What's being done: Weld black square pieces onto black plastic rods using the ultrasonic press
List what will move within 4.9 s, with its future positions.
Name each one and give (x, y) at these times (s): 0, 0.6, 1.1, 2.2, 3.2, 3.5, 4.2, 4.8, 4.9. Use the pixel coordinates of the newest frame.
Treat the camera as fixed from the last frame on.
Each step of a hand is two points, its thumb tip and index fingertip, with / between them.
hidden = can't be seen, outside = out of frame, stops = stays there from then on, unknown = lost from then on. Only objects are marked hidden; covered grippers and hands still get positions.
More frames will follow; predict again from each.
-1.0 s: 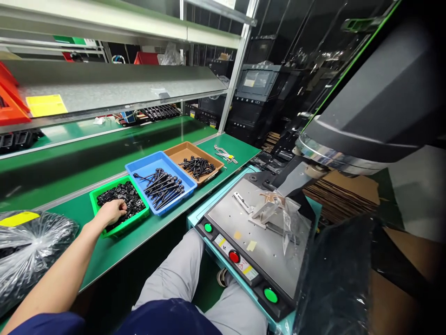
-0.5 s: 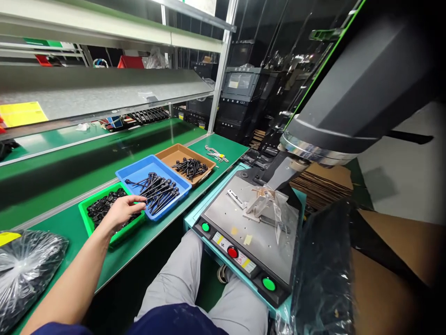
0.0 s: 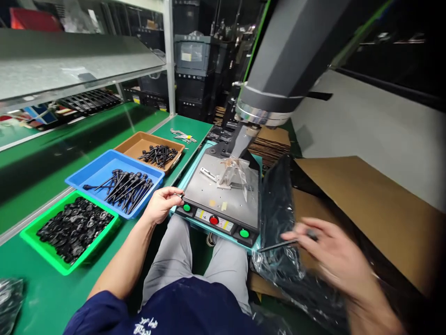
clear plastic film: (236, 174) (236, 174) (236, 174) (235, 167) (231, 162) (230, 161) (232, 168) (233, 176) (233, 176)
black plastic rod: (286, 244) (212, 213) (213, 215) (236, 182) (231, 167) (231, 166) (231, 171) stops
black square piece: (182, 195) (208, 211) (212, 212) hidden hidden hidden hidden hidden hidden
left hand: (182, 199)/(181, 192) (207, 217)/(207, 208) (213, 218)/(212, 210) (227, 151)/(228, 162) (232, 156)/(227, 155) (231, 153)/(227, 153) (232, 165)/(228, 160) (229, 171)/(224, 168) (230, 165)/(223, 164)
right hand: (288, 234)/(288, 219) (210, 217)/(208, 209) (215, 217)/(209, 212) (232, 180)/(233, 179) (237, 162)/(238, 158) (236, 162)/(237, 160) (249, 164)/(249, 164) (252, 183)/(254, 184) (252, 183)/(254, 184)

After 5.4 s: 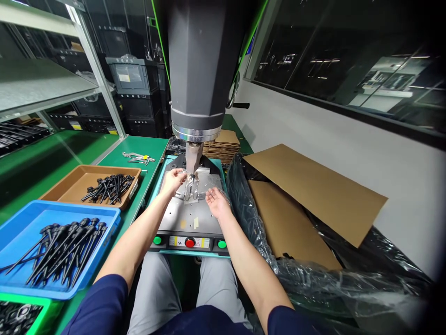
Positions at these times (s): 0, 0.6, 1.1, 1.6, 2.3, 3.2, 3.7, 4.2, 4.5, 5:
clear plastic film: (194, 188) (194, 188) (193, 187) (193, 187) (193, 187) (193, 187) (193, 187) (194, 188) (191, 177) (190, 178)
left hand: (189, 174)/(184, 171) (188, 171)/(185, 176) (176, 183)/(174, 188) (159, 236)/(147, 224) (156, 238)/(146, 225) (156, 239)/(147, 226) (188, 200)/(181, 191) (193, 186)/(189, 188) (189, 165)/(183, 169) (185, 167)/(180, 170)
right hand: (213, 186)/(215, 189) (212, 194)/(208, 197) (205, 210)/(205, 212) (223, 246)/(235, 235) (222, 243)/(234, 232) (225, 244)/(234, 233) (207, 229)/(206, 223) (201, 196)/(198, 187) (192, 180)/(191, 175) (194, 188)/(191, 181)

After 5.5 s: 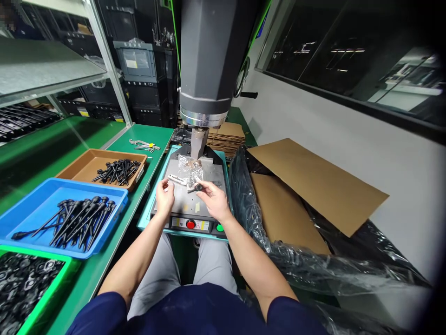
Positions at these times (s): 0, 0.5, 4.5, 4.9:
black plastic rod: (194, 188) (187, 198) hidden hidden
black square piece: hidden hidden (104, 240) (162, 229)
left hand: (176, 182)/(171, 181) (182, 205)/(183, 202) (105, 244)/(104, 235) (160, 236)/(160, 223)
right hand: (197, 192)/(197, 183) (192, 200)/(191, 187) unknown

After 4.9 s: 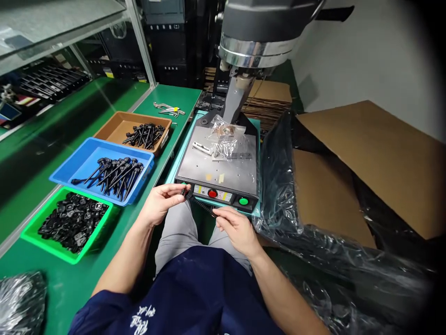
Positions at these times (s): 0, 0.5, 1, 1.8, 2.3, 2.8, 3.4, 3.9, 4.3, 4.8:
clear plastic film: (226, 138) (226, 138) (226, 138) (226, 138) (226, 138) (223, 136) (220, 122) (224, 131) (220, 140) (222, 137)
black plastic rod: (206, 207) (209, 204) (206, 206) (218, 195) (211, 194) (230, 155) (222, 140) stops
black square piece: (187, 193) (194, 193) (196, 192) (223, 187) hidden hidden hidden hidden hidden hidden
left hand: (185, 198)/(185, 186) (193, 198)/(192, 188) (195, 196)/(194, 187) (221, 194)/(224, 183) (217, 159)/(212, 145) (221, 117)/(217, 118) (213, 110)/(212, 105) (199, 121)/(197, 110) (185, 141)/(178, 131) (186, 134)/(185, 134)
right hand: (218, 217)/(211, 212) (224, 215)/(216, 209) (219, 219)/(214, 213) (228, 196)/(221, 187) (221, 174)/(217, 175) (235, 141)/(233, 137) (222, 129)/(225, 126) (255, 128)/(255, 126) (254, 147)/(256, 146) (260, 140)/(258, 140)

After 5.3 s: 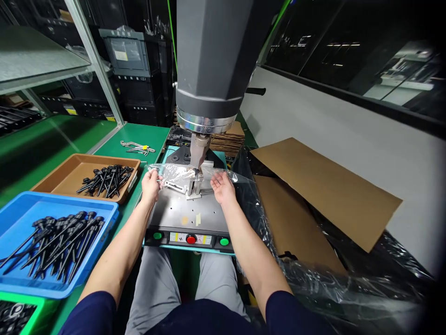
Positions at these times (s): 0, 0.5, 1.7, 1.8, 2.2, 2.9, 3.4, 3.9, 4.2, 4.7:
left hand: (158, 169)/(158, 171) (166, 178)/(160, 179) (164, 176)/(163, 180) (165, 178)/(164, 182) (149, 205)/(142, 201) (157, 233)/(149, 215) (157, 232)/(149, 215) (157, 232)/(149, 216) (159, 223)/(152, 211) (187, 183)/(186, 174)
right hand: (224, 171)/(221, 174) (220, 179)/(218, 182) (221, 179)/(216, 182) (222, 182)/(216, 184) (226, 220)/(229, 216) (225, 240)/(236, 226) (225, 240)/(236, 226) (225, 240)/(236, 226) (229, 236)/(234, 226) (202, 179)/(201, 170)

